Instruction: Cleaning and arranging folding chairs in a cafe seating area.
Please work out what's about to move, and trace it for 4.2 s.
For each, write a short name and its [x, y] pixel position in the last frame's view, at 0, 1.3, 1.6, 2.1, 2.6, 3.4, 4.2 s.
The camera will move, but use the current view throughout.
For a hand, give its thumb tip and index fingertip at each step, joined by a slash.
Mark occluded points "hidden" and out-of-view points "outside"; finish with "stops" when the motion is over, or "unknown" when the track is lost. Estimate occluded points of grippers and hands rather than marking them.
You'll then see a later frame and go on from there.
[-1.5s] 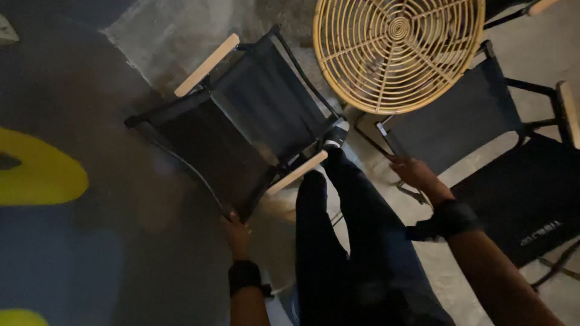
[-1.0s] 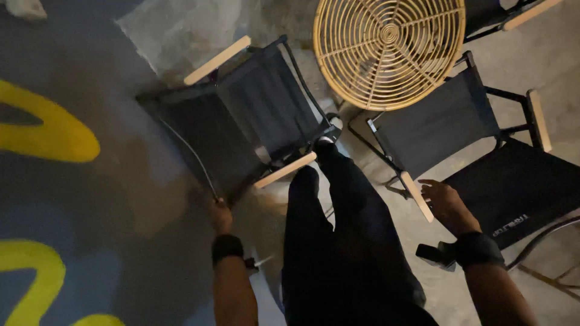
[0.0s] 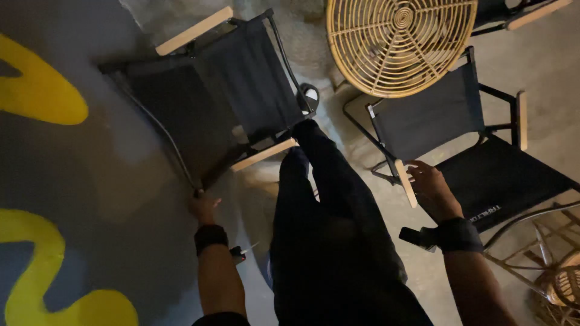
left hand: [204, 188]/[204, 193] [211, 189]/[205, 190] [224, 199]/[216, 196] [223, 172]/[219, 169] [241, 163]/[235, 161] [288, 193]/[283, 190] [286, 186]/[284, 180]
right hand: [410, 179]/[406, 166] [418, 174]/[416, 167] [419, 180]/[416, 173] [415, 185]/[410, 178] [441, 196]/[438, 189] [529, 252]/[528, 246] [457, 257]/[468, 250]

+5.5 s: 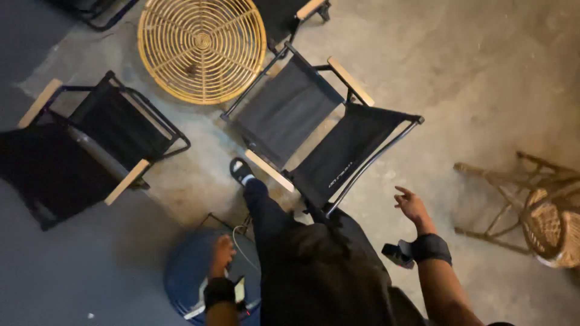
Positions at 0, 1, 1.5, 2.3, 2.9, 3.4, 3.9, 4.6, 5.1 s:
left hand: [227, 231]/[228, 230] [261, 252]/[260, 249] [300, 263]/[301, 266] [341, 274]/[336, 271] [353, 288]/[350, 284] [383, 298]/[379, 296] [395, 182]/[396, 182] [428, 72]/[422, 69] [398, 34]/[394, 32]
right hand: [395, 198]/[395, 188] [423, 186]/[418, 179] [463, 157]/[456, 153] [451, 140]/[443, 138] [483, 162]/[475, 159] [519, 164]/[510, 161] [558, 113]/[545, 112] outside/[571, 75] outside

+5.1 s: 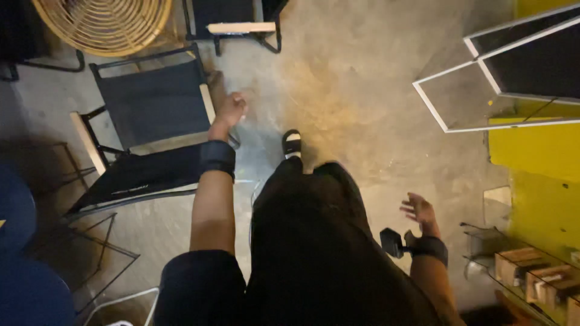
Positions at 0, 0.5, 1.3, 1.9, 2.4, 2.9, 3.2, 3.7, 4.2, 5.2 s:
left hand: [243, 101]/[246, 97] [258, 34]/[258, 30] outside outside outside outside outside outside outside outside
right hand: [414, 196]/[407, 194] [443, 114]/[437, 113] outside outside outside outside outside outside outside outside

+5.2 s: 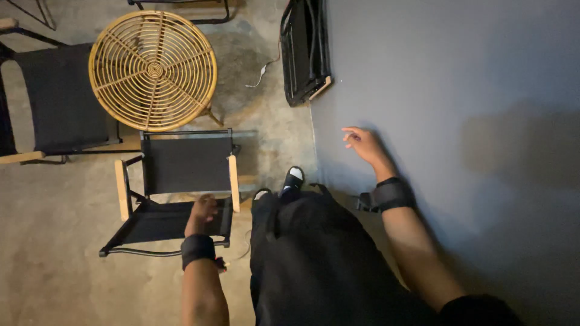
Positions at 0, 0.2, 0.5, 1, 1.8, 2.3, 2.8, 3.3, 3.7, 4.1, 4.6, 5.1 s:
black folding chair with wooden armrests: [305, 45] [305, 45] [305, 45] [305, 45] [304, 27] [304, 39] [302, 63] [302, 111] [298, 141] [299, 175] [288, 207] [253, 235]
left hand: [215, 197]/[215, 193] [216, 173]/[215, 175] [231, 162]/[229, 158] [254, 126]/[252, 126] [311, 72]/[307, 67] [312, 77]/[306, 71] [304, 103]/[301, 94] [303, 153]/[299, 146] [298, 183]/[293, 179] [296, 208]/[292, 203] [273, 255]/[270, 248] [219, 276]/[217, 270]
right hand: [349, 137]/[343, 131] [346, 133]/[341, 126] [347, 130]/[341, 125] [334, 110]/[330, 106] [321, 80]/[328, 69] [323, 80]/[324, 72] [318, 106]/[318, 96] [314, 159]/[314, 149] [308, 192]/[310, 182] [307, 220]/[310, 208] [282, 267]/[286, 256] [220, 296]/[228, 287]

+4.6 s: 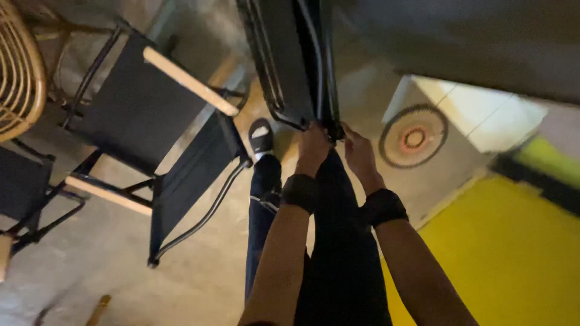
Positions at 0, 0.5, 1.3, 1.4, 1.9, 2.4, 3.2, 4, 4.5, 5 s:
black folding chair with wooden armrests: [293, 56] [277, 158] [268, 235] [258, 240] [222, 280] [192, 304] outside outside outside outside
left hand: [326, 132]/[316, 129] [286, 201]/[279, 196] [257, 252]/[253, 243] [247, 257]/[244, 249] [211, 287]/[209, 279] [172, 315]/[170, 307] outside/[133, 320] [118, 324]/[117, 315] [114, 315]/[111, 307] [107, 309]/[108, 301]
right hand: [347, 139]/[342, 122] [302, 221]/[303, 207] [263, 280]/[268, 268] [251, 287]/[257, 275] [213, 317]/[219, 306] outside outside outside outside outside

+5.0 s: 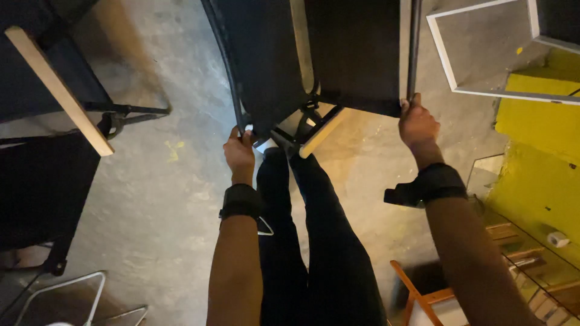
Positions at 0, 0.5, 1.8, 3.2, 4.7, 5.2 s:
black folding chair with wooden armrests: [313, 56] [315, 61] [302, 69] [332, 73] [347, 59] [370, 68]
left hand: [248, 131]/[243, 127] [239, 131]/[235, 130] [204, 126]/[201, 127] [237, 121]/[234, 123] [302, 156]/[297, 143] [289, 181]/[288, 168]
right hand: [403, 102]/[413, 101] [422, 99]/[434, 93] [417, 104]/[427, 103] [436, 129]/[439, 131] [440, 147]/[450, 150] [444, 164]/[452, 157]

